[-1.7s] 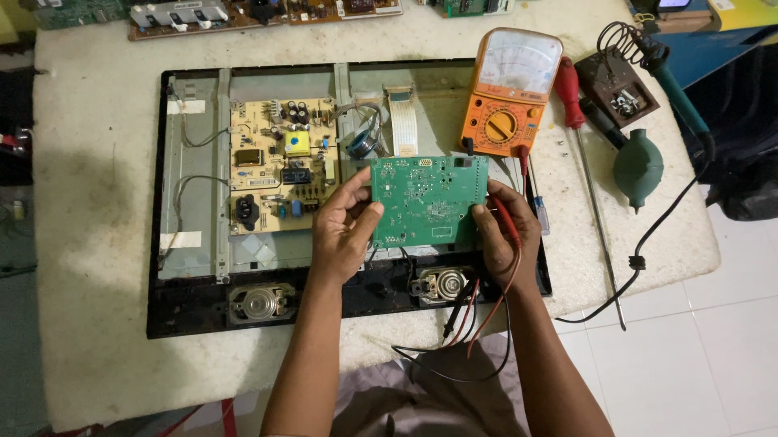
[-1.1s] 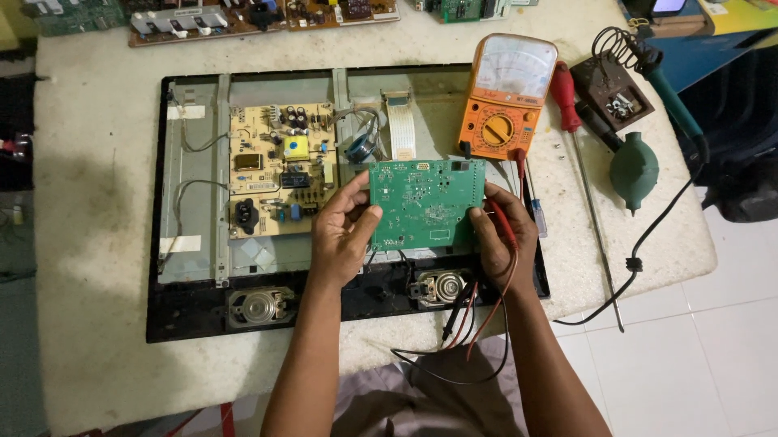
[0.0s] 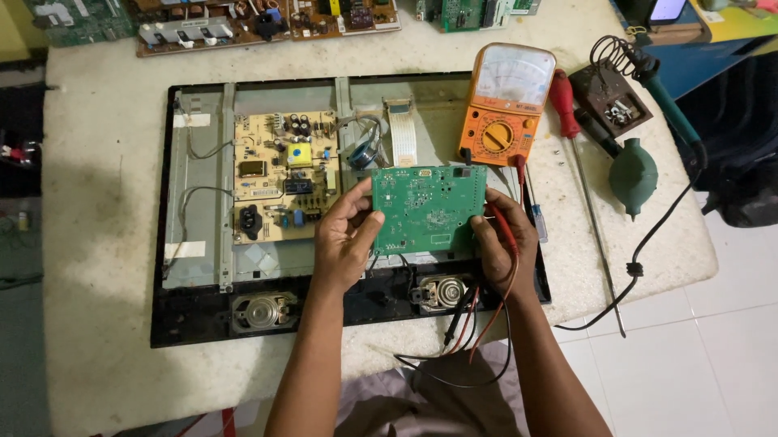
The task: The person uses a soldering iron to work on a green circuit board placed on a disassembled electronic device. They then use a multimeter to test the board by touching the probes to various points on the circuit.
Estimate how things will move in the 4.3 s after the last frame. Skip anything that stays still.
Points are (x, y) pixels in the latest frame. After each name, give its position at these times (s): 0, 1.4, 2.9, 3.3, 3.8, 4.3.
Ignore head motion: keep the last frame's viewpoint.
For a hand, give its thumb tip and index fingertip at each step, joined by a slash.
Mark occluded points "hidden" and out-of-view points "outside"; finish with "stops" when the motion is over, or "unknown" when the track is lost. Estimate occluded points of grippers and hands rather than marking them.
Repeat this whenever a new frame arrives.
green circuit board: (429, 210) (429, 209) (430, 211) (423, 167) (441, 173) (432, 171)
red multimeter probe: (504, 227) (503, 226) (517, 214) (495, 231) (502, 225) (500, 224)
left hand: (377, 215)/(369, 180) (378, 216)/(370, 180) (379, 216)/(378, 188) (388, 223)/(368, 200) (406, 225)/(384, 188) (406, 226)/(382, 189)
right hand: (477, 217)/(486, 191) (478, 218)/(487, 191) (498, 205)/(514, 171) (459, 228)/(470, 194) (474, 217)/(486, 193) (476, 220)/(486, 191)

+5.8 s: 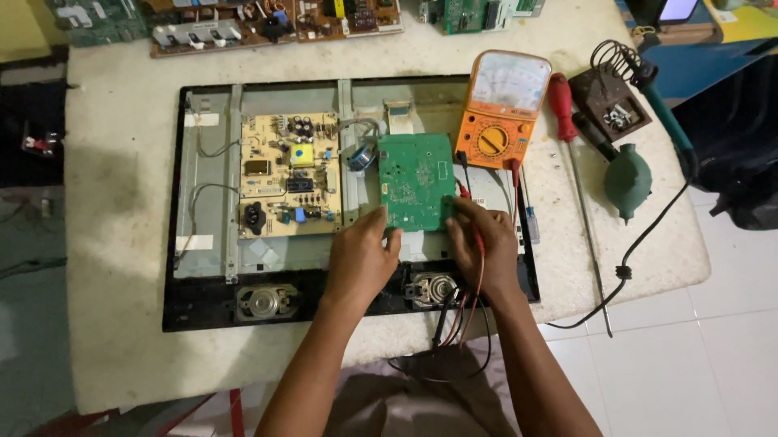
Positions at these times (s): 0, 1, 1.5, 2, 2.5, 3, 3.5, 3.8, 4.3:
red multimeter probe: (474, 226) (572, 269) (552, 278) (502, 255) (481, 229) stops
black multimeter probe: (441, 323) (441, 323) (451, 315) (346, 269) (352, 230) (352, 230) stops
left hand: (400, 230)/(386, 209) (420, 307)/(422, 292) (457, 337)/(438, 341) (368, 266)/(357, 271) (371, 227)/(358, 230) (375, 229)/(364, 228) stops
right hand: (445, 222)/(451, 202) (555, 256)/(558, 240) (544, 270)/(543, 248) (471, 255)/(480, 238) (443, 233)/(464, 212) stops

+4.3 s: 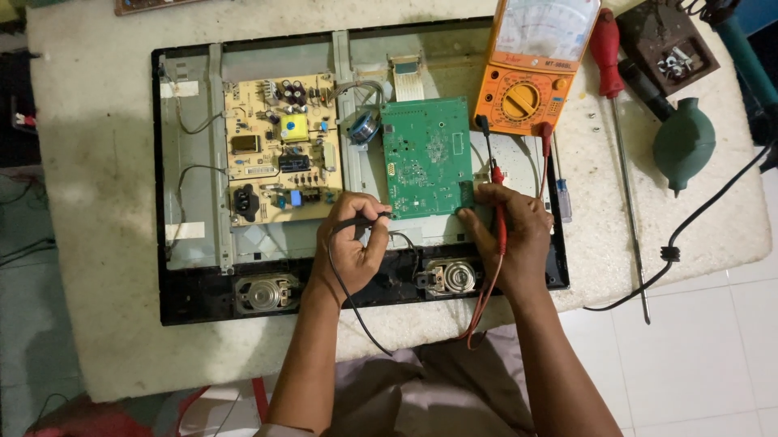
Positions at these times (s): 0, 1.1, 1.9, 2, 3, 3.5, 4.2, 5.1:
red multimeter probe: (500, 210) (500, 210) (500, 211) (501, 212) (514, 231) stops
right hand: (462, 213)/(479, 189) (462, 213)/(480, 189) (461, 213)/(481, 190) (465, 214)/(480, 190) (499, 214)/(501, 209) stops

